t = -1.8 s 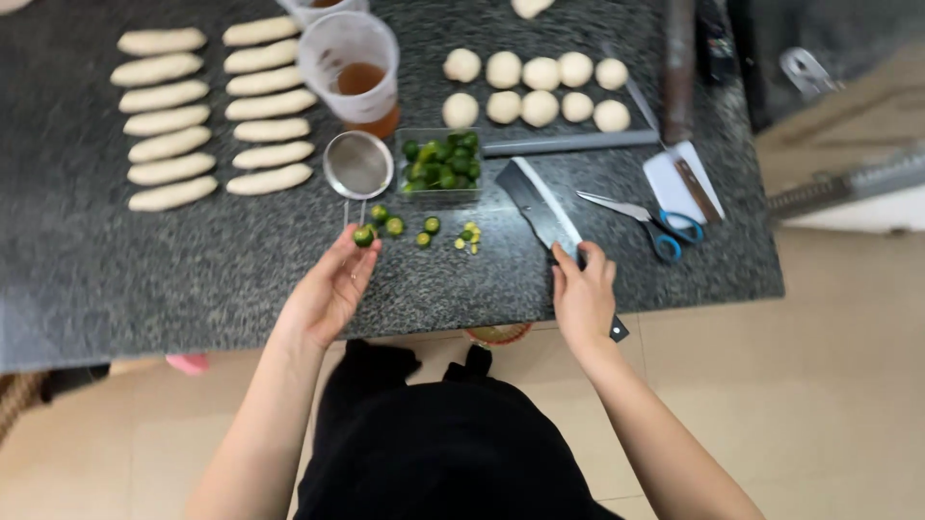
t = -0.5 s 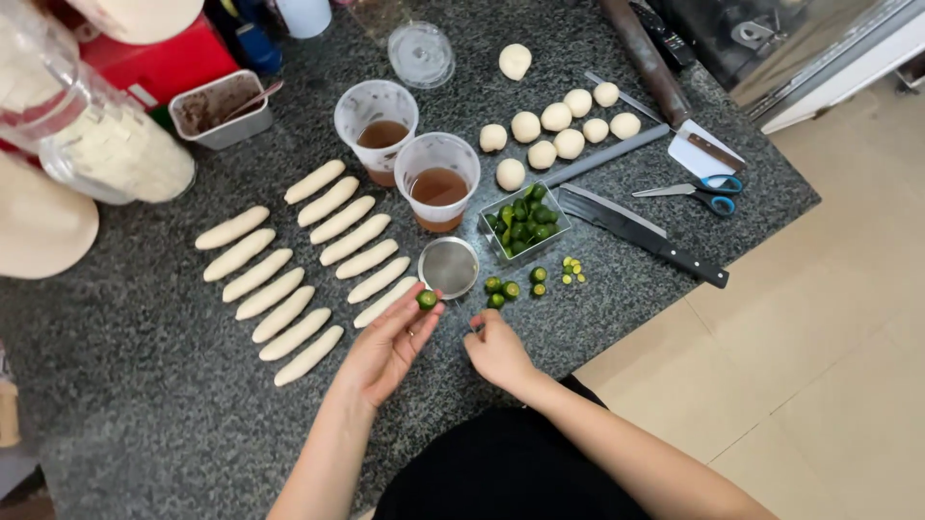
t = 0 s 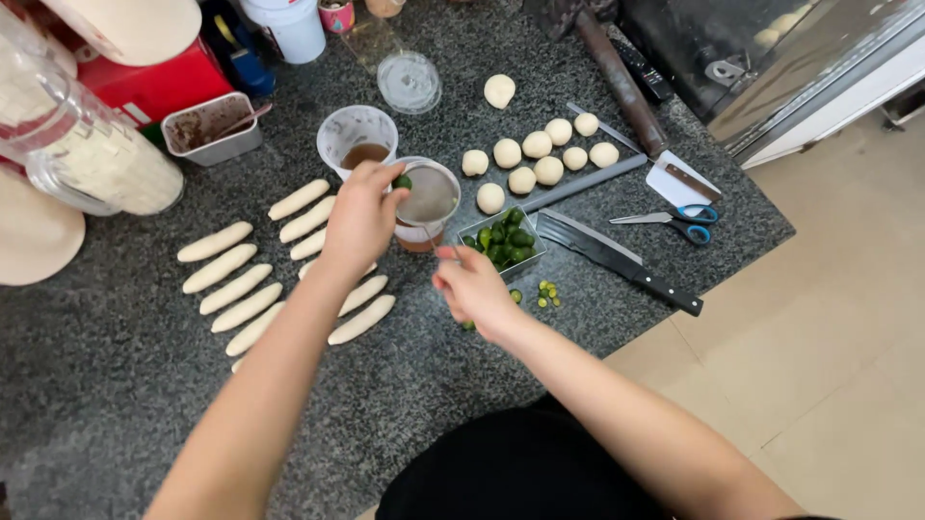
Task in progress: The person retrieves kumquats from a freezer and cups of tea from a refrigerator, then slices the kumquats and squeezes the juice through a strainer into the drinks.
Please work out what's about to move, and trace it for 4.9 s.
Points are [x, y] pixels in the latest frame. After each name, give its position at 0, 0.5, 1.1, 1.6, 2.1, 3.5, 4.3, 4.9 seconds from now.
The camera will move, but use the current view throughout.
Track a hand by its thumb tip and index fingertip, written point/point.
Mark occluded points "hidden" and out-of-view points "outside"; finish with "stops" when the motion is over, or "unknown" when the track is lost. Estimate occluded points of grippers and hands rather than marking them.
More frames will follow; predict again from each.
cut green kumquat: hidden hidden hidden hidden hidden [470, 319] [401, 194] [422, 198]
left hand: [403, 196]/[403, 172] [407, 201]/[406, 188] [407, 196]/[409, 192] [407, 196]/[408, 193] [408, 194]/[406, 190] [480, 329]/[459, 312] [405, 201]/[398, 177] [419, 204]/[416, 198]
right hand: [442, 274]/[433, 256] [439, 268]/[429, 258] [433, 268]/[425, 262] [432, 269]/[424, 262] [434, 267]/[426, 261] [469, 250]/[456, 250] [454, 259]/[445, 260] [456, 260]/[444, 263]

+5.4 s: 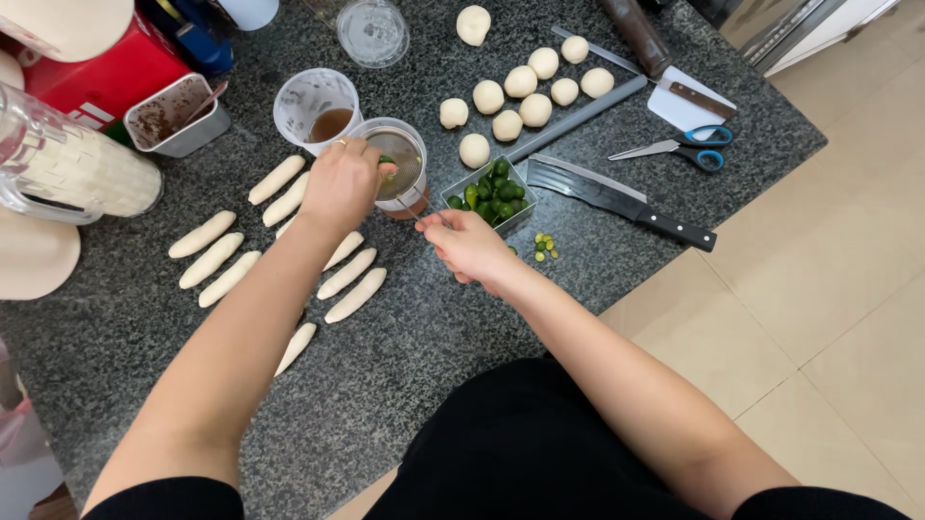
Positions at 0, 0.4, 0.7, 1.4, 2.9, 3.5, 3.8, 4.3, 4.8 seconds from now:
cut green kumquat: [452, 270] [452, 270] [452, 270] [452, 270] [376, 167] [376, 162] [381, 163] [370, 160] [359, 156]
left hand: [390, 166]/[374, 164] [393, 167]/[369, 164] [388, 160]/[374, 156] [384, 219]/[370, 210] [379, 177]/[371, 167] [388, 168]/[366, 164] [388, 162]/[369, 164] [385, 157]/[367, 158] [362, 145]/[354, 140]
right hand: [426, 231]/[417, 233] [425, 230]/[416, 231] [426, 231]/[417, 231] [432, 208]/[425, 212] [423, 226]/[414, 226] [423, 228]/[414, 230] [424, 227]/[415, 229] [424, 227]/[415, 230] [420, 212]/[406, 225]

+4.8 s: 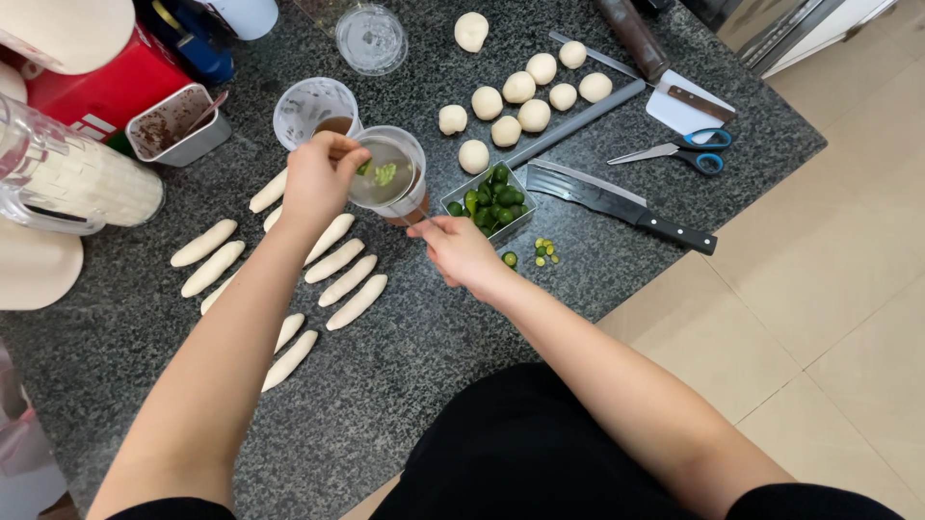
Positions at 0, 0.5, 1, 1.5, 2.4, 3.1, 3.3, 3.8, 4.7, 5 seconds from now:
small metal mesh strainer: [382, 170] [395, 124] [380, 162] [378, 161] [310, 119] [311, 119] [310, 120] [314, 114] [305, 121] [308, 104]
cut green kumquat: [476, 279] [476, 279] [476, 279] [413, 265] [285, 112] [299, 116] [300, 113] [290, 105] [271, 96] [253, 100]
left hand: [364, 155]/[357, 151] [341, 166]/[333, 165] [460, 283]/[438, 257] [426, 268]/[411, 254] [299, 129]/[296, 111] [312, 131]/[306, 124] [310, 127]/[306, 124] [302, 114]/[302, 107] [279, 106]/[276, 90] [262, 112]/[259, 97]
right hand: [423, 221]/[409, 234] [442, 189]/[427, 200] [443, 204]/[430, 221] [444, 205]/[434, 223] [351, 159]/[344, 175] [355, 161]/[345, 177] [354, 161]/[344, 178] [355, 158]/[344, 174] [353, 155]/[345, 170] [359, 146]/[351, 162]

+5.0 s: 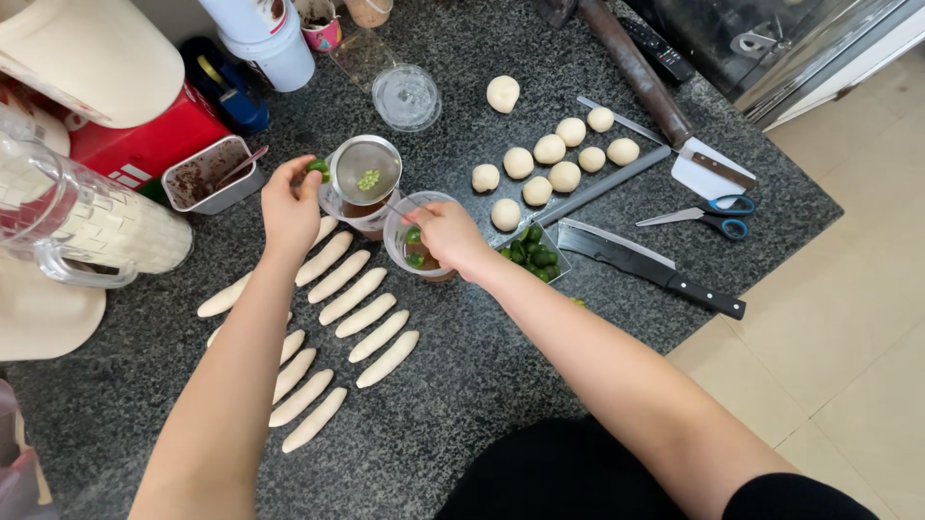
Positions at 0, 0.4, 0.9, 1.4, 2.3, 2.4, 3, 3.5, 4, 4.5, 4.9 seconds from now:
small metal mesh strainer: [366, 170] [371, 163] [368, 184] [371, 189] [366, 191] [368, 190] stops
cut green kumquat: [548, 337] [548, 337] [548, 337] [548, 337] [346, 192] [351, 189] [370, 188] [368, 191] [356, 189] [344, 187] [344, 184]
left hand: [316, 174]/[314, 159] [321, 174]/[311, 160] [363, 260]/[341, 253] [555, 351]/[530, 331] [346, 197]/[343, 180] [356, 194]/[349, 177] [368, 194]/[367, 189] [369, 194]/[368, 190] [362, 185]/[364, 180] [342, 190]/[346, 186] [331, 178]/[337, 171]

